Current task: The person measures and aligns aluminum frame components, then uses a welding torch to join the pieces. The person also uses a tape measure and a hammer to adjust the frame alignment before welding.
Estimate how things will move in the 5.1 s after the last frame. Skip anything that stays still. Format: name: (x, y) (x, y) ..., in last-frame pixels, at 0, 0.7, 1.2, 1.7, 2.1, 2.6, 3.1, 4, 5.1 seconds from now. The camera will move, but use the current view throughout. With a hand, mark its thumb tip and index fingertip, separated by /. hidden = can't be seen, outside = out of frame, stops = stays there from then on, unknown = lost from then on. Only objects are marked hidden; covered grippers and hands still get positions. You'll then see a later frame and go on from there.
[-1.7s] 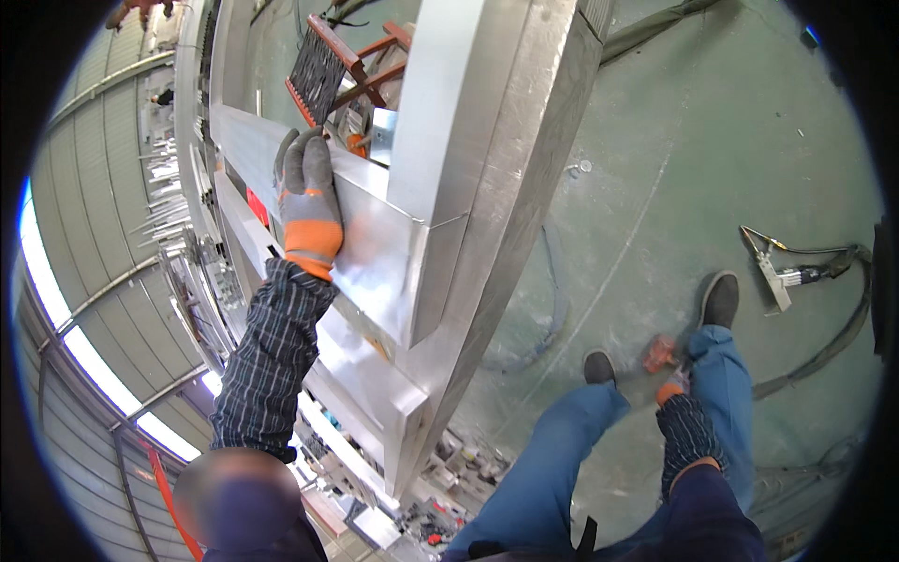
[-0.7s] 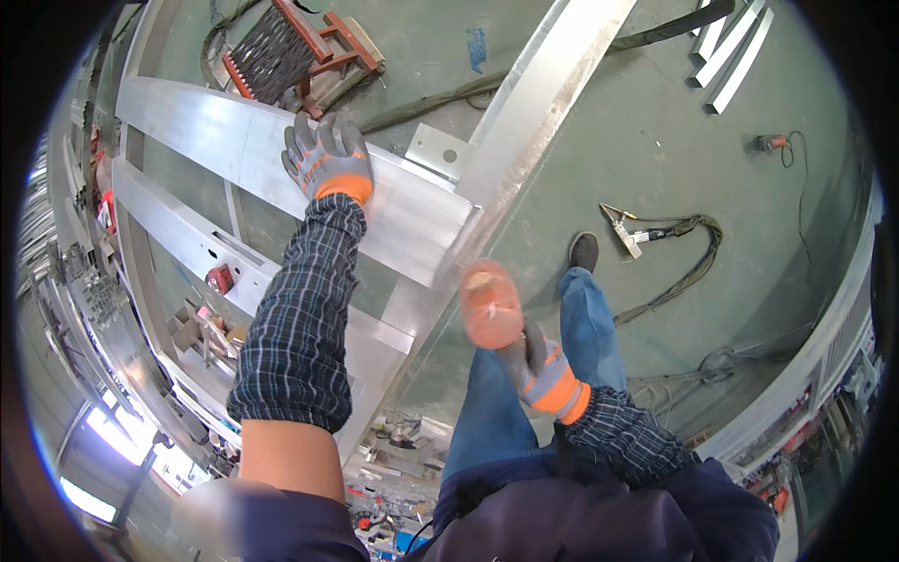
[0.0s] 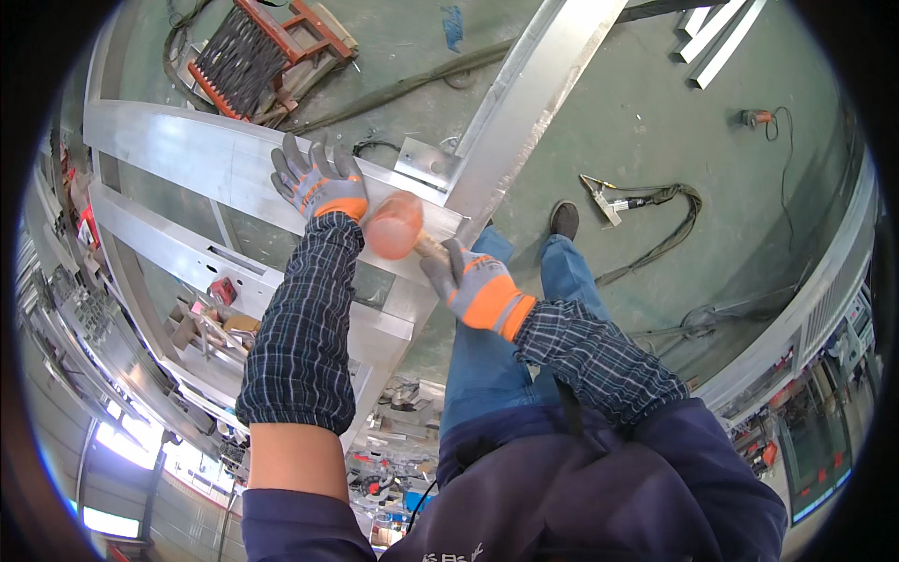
orange-headed mallet: (398, 229) (424, 214) (573, 277) (582, 272) (615, 234) (571, 181) (571, 181) (571, 181) hidden
small metal plate with hole: (426, 163) (426, 163) (426, 163) (426, 163) (426, 163) (455, 142) (441, 92) (612, 183) hidden
left hand: (342, 151)/(321, 137) (341, 148)/(320, 131) (457, 205)/(431, 161) (467, 244)/(453, 199) (369, 200)/(312, 217) (367, 210)/(369, 212) (358, 217)/(350, 239) (506, 235)/(460, 203) (507, 157)/(451, 172)
right hand: (435, 273)/(441, 259) (453, 286)/(455, 256) (580, 314)/(587, 306) (589, 311)/(597, 305) (626, 269)/(633, 260) (427, 144)/(436, 114) (413, 76)/(427, 75) (643, 198)/(644, 193) outside

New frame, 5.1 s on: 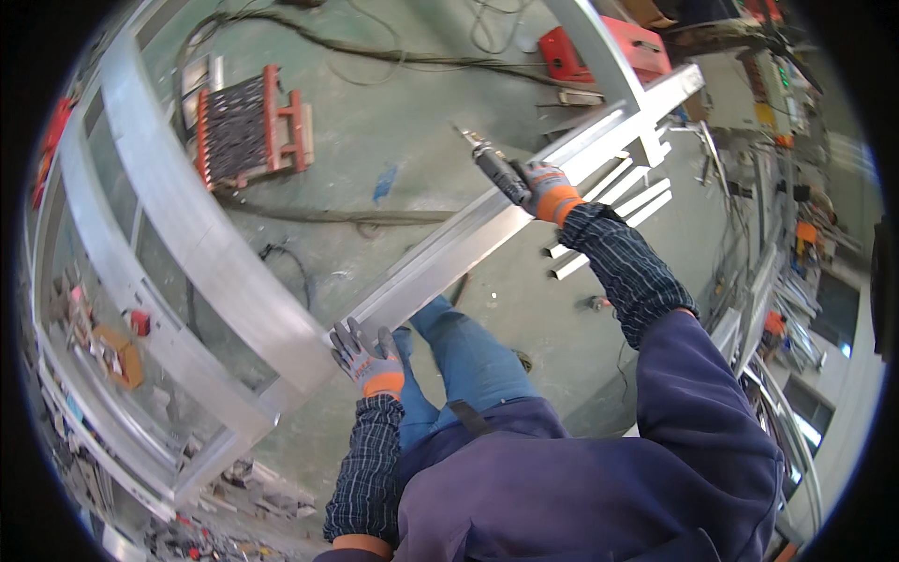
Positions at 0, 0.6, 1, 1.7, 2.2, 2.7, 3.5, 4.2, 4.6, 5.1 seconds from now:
welding torch with sleeved hose: (500, 170) (561, 376) (405, 340) (281, 318) (281, 300) (288, 285) (304, 274) (291, 275) stops
left hand: (386, 324)/(346, 318) (447, 337)/(438, 322) (653, 491)/(670, 480) (336, 350)/(275, 339) (340, 351)/(289, 337) (281, 279)/(240, 286) stops
right hand: (526, 195)/(525, 169) (547, 387)/(543, 351) (516, 228)/(493, 228) (357, 255)/(345, 294) (354, 256)/(347, 282) (363, 255)/(356, 276) (373, 260)/(363, 274) (361, 259)/(351, 285) stops

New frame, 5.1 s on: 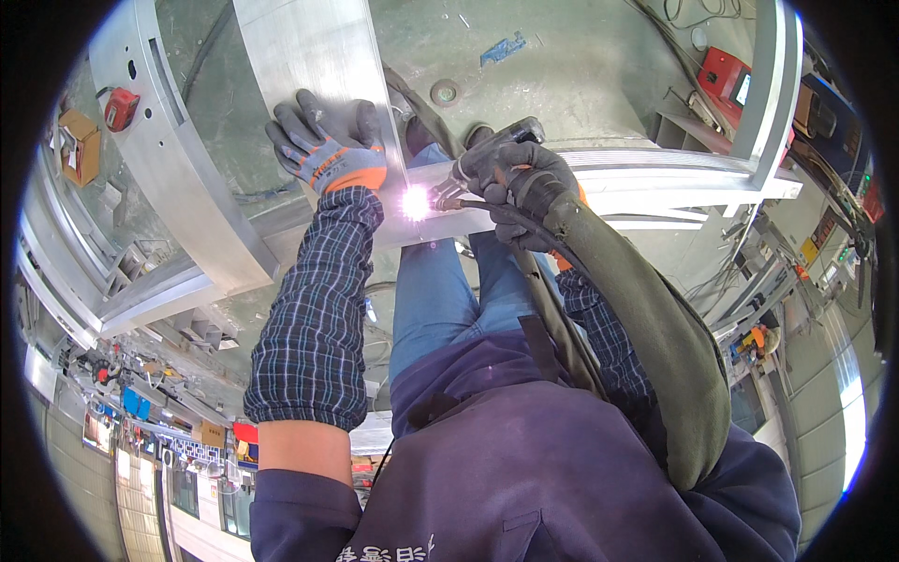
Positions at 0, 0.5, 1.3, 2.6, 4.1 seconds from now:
right hand: (512, 145)/(484, 165) (512, 154)/(485, 166) (505, 171)/(485, 171) (514, 158)/(489, 172) (517, 150)/(497, 164)

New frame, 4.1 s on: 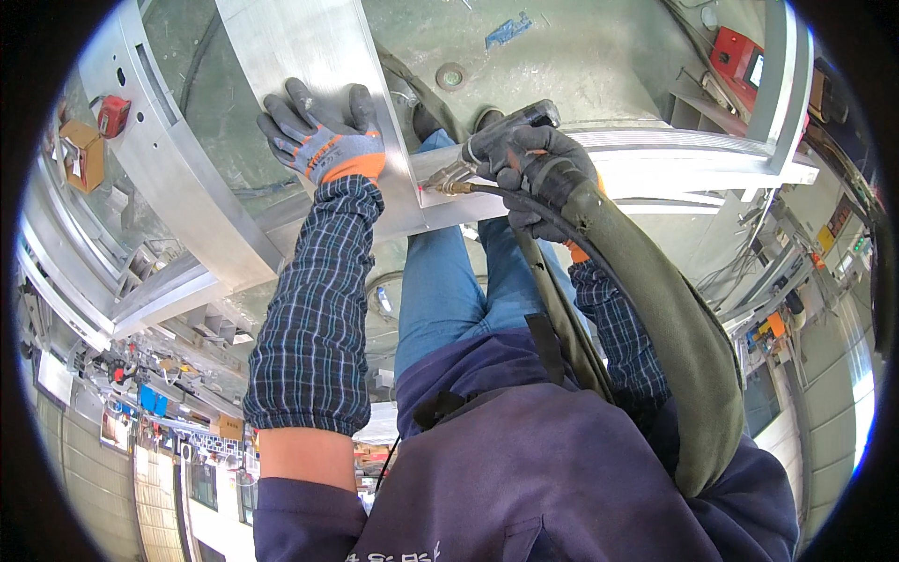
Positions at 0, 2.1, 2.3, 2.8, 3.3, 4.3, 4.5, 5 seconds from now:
welding torch with sleeved hose: (506, 140) (508, 144) (508, 145) (508, 147) (507, 147) (528, 310) (489, 323) (445, 311)
right hand: (528, 132)/(507, 148) (528, 134)/(503, 152) (528, 137)/(503, 154) (528, 142)/(502, 160) (529, 146)/(503, 162) (550, 320)/(529, 318) (504, 332)/(492, 322) (451, 322)/(442, 298)

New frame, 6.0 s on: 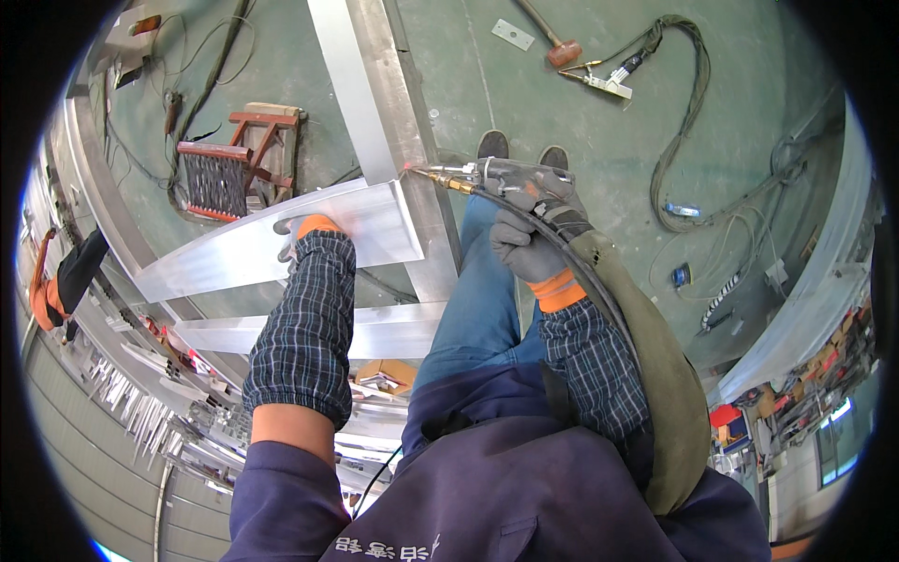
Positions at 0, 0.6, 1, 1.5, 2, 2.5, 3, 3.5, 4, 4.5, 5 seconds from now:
right hand: (548, 175)/(495, 178) (543, 176)/(493, 179) (545, 175)/(495, 180) (547, 175)/(492, 176) (548, 174)/(495, 181) (549, 174)/(489, 184) (550, 177)/(493, 187) (549, 177)/(487, 191) (551, 179)/(490, 189) (549, 183)/(488, 191) (561, 186)/(527, 187)

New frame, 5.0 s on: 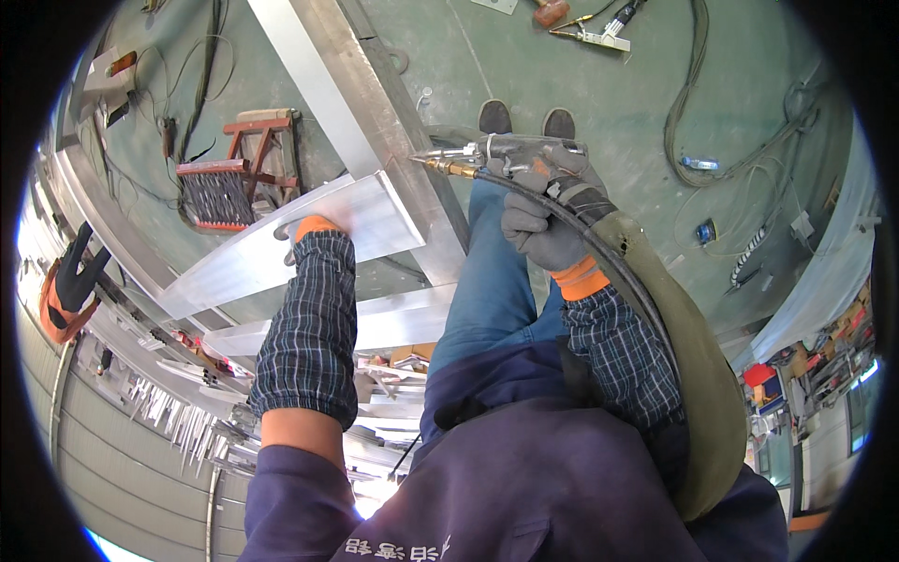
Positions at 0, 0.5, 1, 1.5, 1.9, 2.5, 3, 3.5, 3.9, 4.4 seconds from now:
left hand: (345, 221)/(327, 232) (336, 213)/(321, 214) (335, 212)/(321, 209) (334, 215)/(321, 210) (337, 216)/(319, 210) (333, 214)/(318, 209) (341, 206)/(326, 201) (339, 214)/(320, 214) (335, 220)/(321, 215) (325, 220)/(316, 217)
right hand: (555, 151)/(517, 158) (540, 150)/(507, 155) (540, 153)/(488, 157) (539, 151)/(480, 160) (547, 155)/(519, 171) (547, 157)/(514, 175) (560, 158)/(519, 175) (550, 162)/(488, 174) (558, 163)/(504, 174) (547, 158)/(501, 158)

